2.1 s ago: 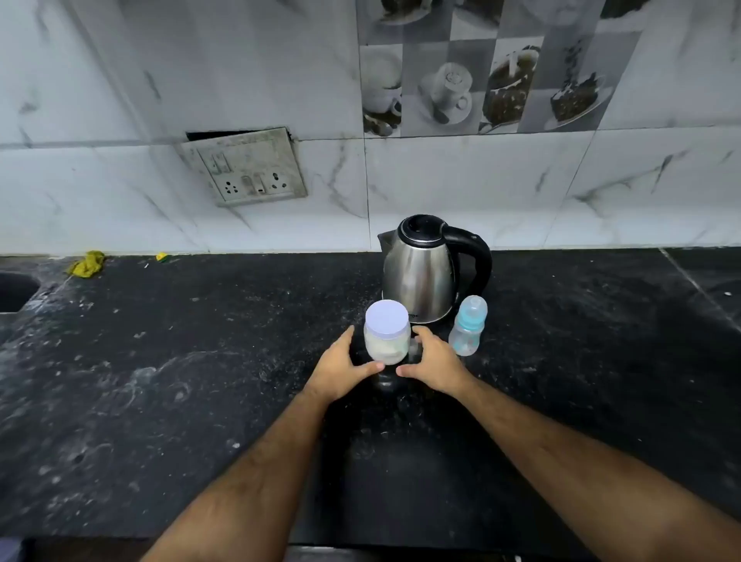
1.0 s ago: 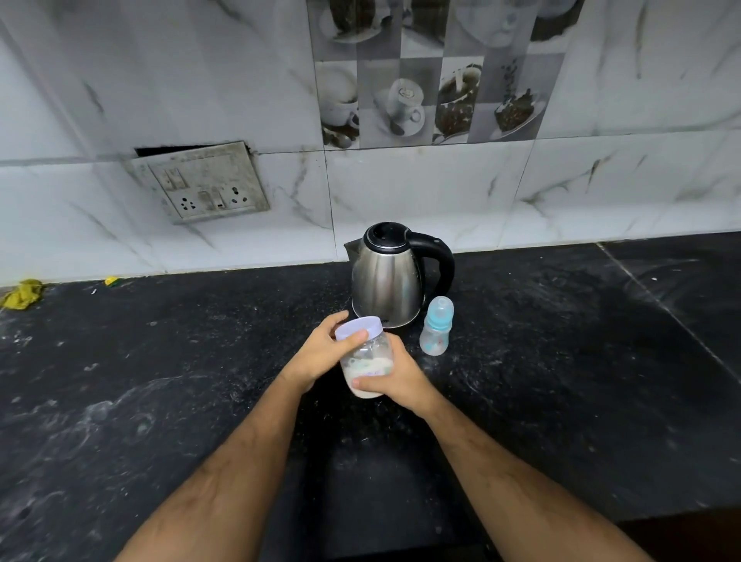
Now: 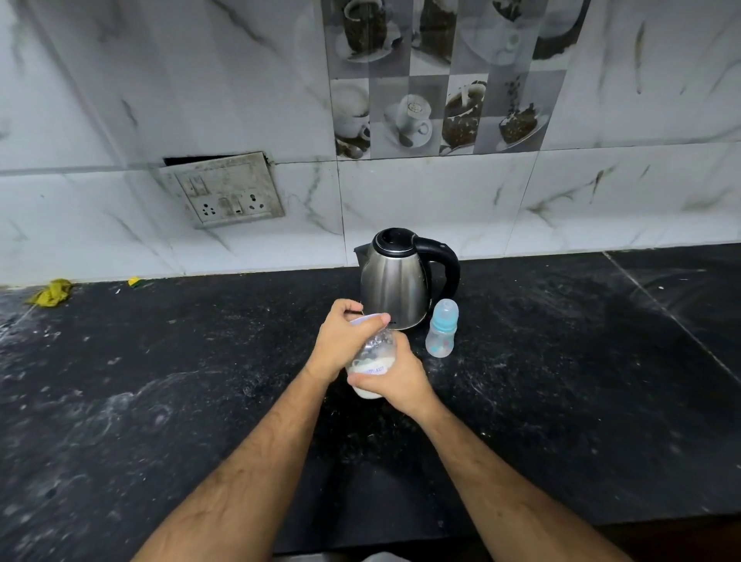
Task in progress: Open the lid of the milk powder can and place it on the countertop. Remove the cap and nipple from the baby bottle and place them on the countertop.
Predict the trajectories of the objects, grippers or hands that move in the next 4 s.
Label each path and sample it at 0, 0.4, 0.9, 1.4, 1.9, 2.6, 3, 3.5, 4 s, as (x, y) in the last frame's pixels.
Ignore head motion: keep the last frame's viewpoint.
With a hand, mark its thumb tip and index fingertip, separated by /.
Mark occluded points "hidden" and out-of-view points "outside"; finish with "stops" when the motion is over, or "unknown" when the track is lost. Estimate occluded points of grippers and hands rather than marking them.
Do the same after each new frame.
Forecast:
clear milk powder jar: (372, 363) (373, 359) (369, 367) (365, 370) (361, 372) (368, 358) (361, 358) (355, 357) (319, 365)
round lavender jar lid: (368, 321) (368, 323) (362, 328) (359, 329) (356, 332) (277, 355) (270, 360) stops
left hand: (388, 318)/(364, 309) (355, 325)/(352, 300) (378, 345)/(357, 301) (381, 346)/(363, 301) (374, 348)/(363, 320) (277, 356)/(272, 351) (274, 366)/(261, 366) (273, 361)/(255, 363) (291, 375)/(291, 359)
right hand: (348, 381)/(379, 334) (363, 372)/(379, 338) (358, 378)/(375, 343) (350, 384)/(370, 346) (348, 387)/(369, 344) (354, 379)/(376, 343) (348, 380)/(369, 344) (341, 381)/(363, 344) (311, 393)/(328, 353)

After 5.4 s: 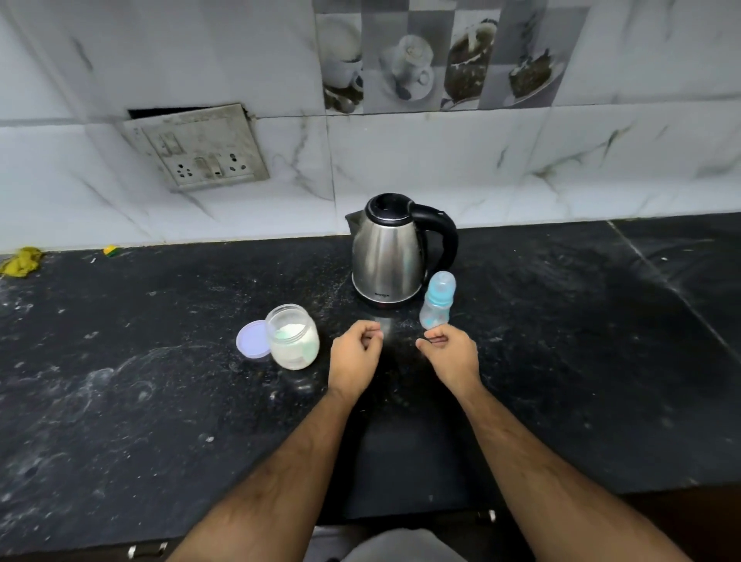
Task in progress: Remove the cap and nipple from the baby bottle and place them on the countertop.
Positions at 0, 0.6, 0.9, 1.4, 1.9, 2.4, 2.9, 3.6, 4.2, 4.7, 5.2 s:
clear baby bottle: (434, 314) (440, 315) (442, 318) (446, 356) (430, 380) (424, 375) (487, 350) (499, 346) (443, 353) (430, 344) (441, 349)
clear dome bottle cap: (442, 284) (442, 284) (441, 288) (439, 308) (424, 323) (412, 308) (427, 311) (447, 321) stops
bottle nipple with blue ring: (439, 297) (439, 297) (440, 301) (440, 323) (425, 339) (421, 336) (485, 317) (492, 315) (432, 308) (418, 301) (429, 301)
left hand: (379, 336)/(380, 328) (435, 309)/(415, 288) (439, 311)/(433, 289) (434, 315)/(435, 313) (423, 325)/(430, 320) (414, 309)/(411, 297) (436, 320)/(422, 301) (456, 330)/(433, 301) (454, 315)/(457, 314) (434, 308)/(437, 306) (448, 299)/(454, 303)
right hand: (416, 344)/(423, 341) (438, 327)/(450, 298) (432, 323)/(441, 308) (429, 356)/(435, 339) (415, 375)/(415, 360) (404, 371)/(420, 354) (467, 348)/(484, 331) (476, 346)/(490, 324) (428, 353)/(419, 344) (414, 343)/(414, 330) (429, 341)/(416, 341)

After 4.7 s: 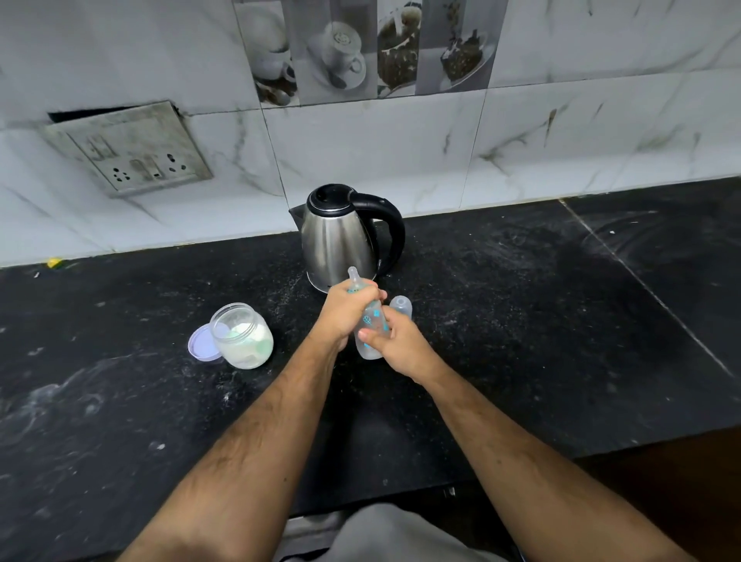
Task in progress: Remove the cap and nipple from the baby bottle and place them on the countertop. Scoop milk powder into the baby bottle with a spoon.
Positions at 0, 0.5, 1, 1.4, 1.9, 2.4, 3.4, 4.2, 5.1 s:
clear baby bottle: (370, 330) (375, 334) (379, 334) (374, 339) (382, 346) (383, 338) (407, 328) (339, 350) (298, 360)
bottle nipple with blue ring: (359, 289) (364, 287) (369, 296) (357, 298) (366, 309) (353, 293) (359, 318) stops
left hand: (378, 294)/(380, 292) (386, 284)/(393, 288) (371, 282)/(385, 291) (377, 299)/(363, 298) (361, 313)/(368, 302) (374, 288)/(347, 315) (375, 332)/(360, 315) (319, 363)/(329, 345) (280, 379)/(279, 359)
right hand: (360, 332)/(362, 319) (368, 328)/(358, 329) (366, 332)/(372, 327) (357, 341)/(370, 329) (364, 346)/(378, 338) (368, 352)/(386, 338) (395, 340)/(409, 323) (335, 368)/(341, 344) (298, 381)/(319, 331)

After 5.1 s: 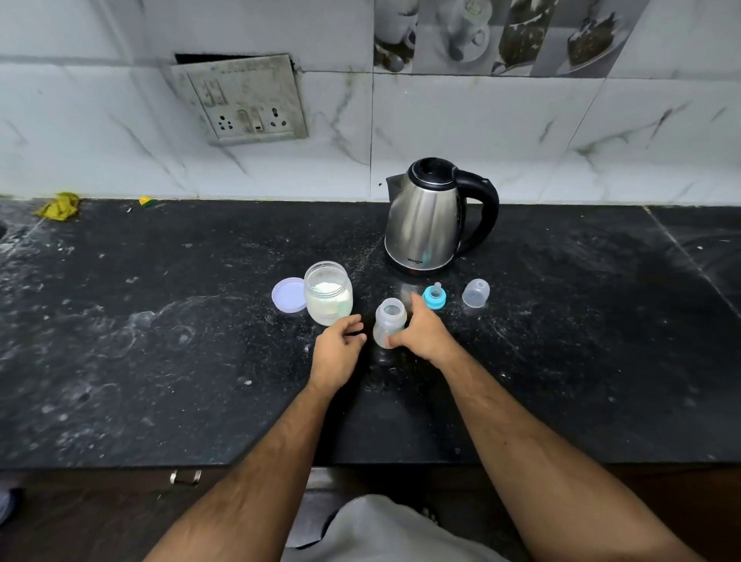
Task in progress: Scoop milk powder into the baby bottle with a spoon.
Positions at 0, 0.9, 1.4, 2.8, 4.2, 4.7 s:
small light blue scoop: hidden hidden hidden (337, 287) (345, 281) (350, 275)
left hand: (363, 339)/(361, 321) (350, 311)/(331, 273) (351, 320)/(331, 278) (351, 317)/(336, 273) (352, 314)/(337, 271) (350, 311)/(329, 273)
right hand: (385, 344)/(404, 300) (348, 276)/(336, 277) (343, 303)/(336, 298) (344, 281)/(337, 278) (361, 265)/(364, 277) (371, 264)/(374, 278)

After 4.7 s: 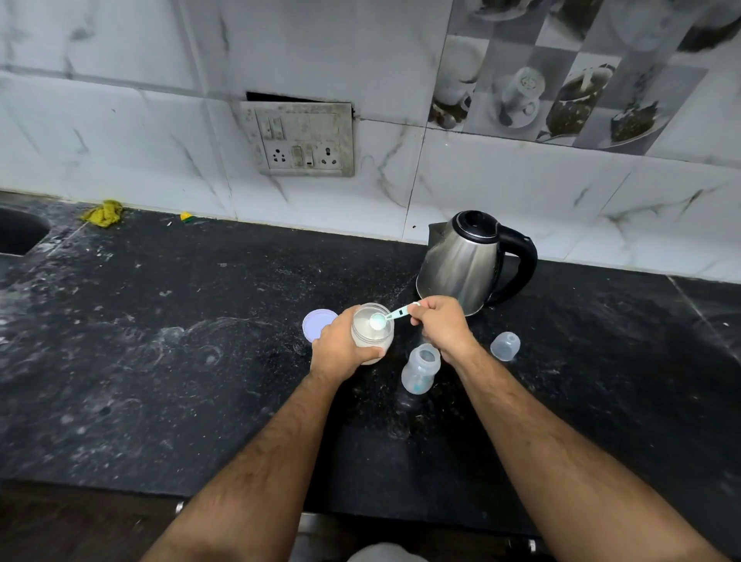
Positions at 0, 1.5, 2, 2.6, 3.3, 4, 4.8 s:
clear baby bottle: (420, 370) (426, 363) (430, 358) (429, 360) (422, 374) stops
small light blue scoop: (390, 316) (447, 341) (447, 342) (445, 348) (439, 326) (368, 317) (359, 317)
left hand: (386, 353)/(367, 311) (438, 374)/(425, 343) (442, 368)/(429, 338) (442, 371)/(427, 339) (417, 382)/(398, 354) (371, 352)/(341, 317) (368, 347)/(347, 318)
right hand: (411, 308)/(414, 323) (465, 337)/(462, 344) (467, 352)/(455, 347) (462, 358)/(455, 355) (464, 324)/(461, 334) (384, 308)/(376, 309) (382, 295)/(378, 293)

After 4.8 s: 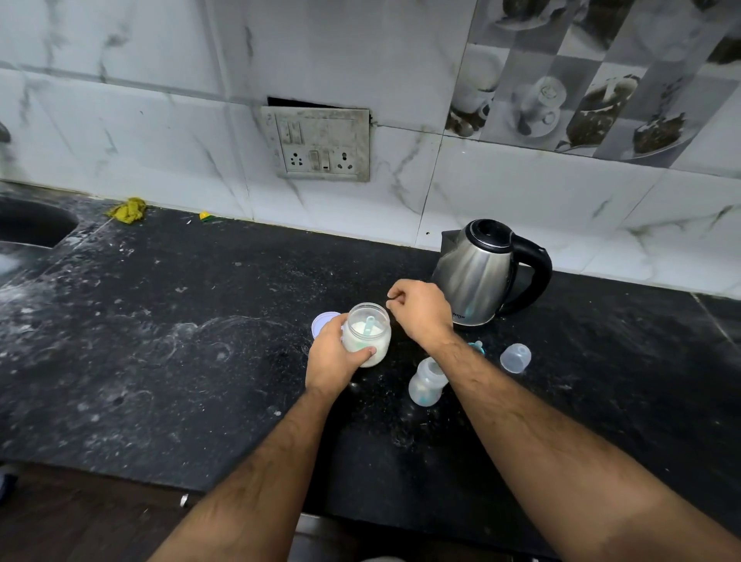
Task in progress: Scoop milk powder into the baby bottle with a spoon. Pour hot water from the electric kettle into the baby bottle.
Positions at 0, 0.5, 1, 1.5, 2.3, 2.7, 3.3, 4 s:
clear baby bottle: (428, 382) (428, 382) (431, 379) (439, 358) (444, 356) (444, 356) (441, 360) (442, 372)
steel electric kettle: (478, 273) (478, 273) (478, 273) (478, 273) (470, 272) (499, 252) (541, 330) (550, 385)
left hand: (375, 352)/(355, 321) (367, 366)/(344, 346) (446, 402)/(426, 367) (456, 374)/(435, 348) (456, 372)/(442, 349) (456, 373)/(443, 349) (452, 378)/(440, 354) (448, 391)/(445, 360)
right hand: (391, 300)/(388, 299) (437, 321)/(440, 327) (494, 325)/(494, 329) (527, 294)/(558, 272) (510, 284)/(519, 281) (548, 261)/(560, 258) (610, 336)/(615, 337) (606, 369)/(611, 367)

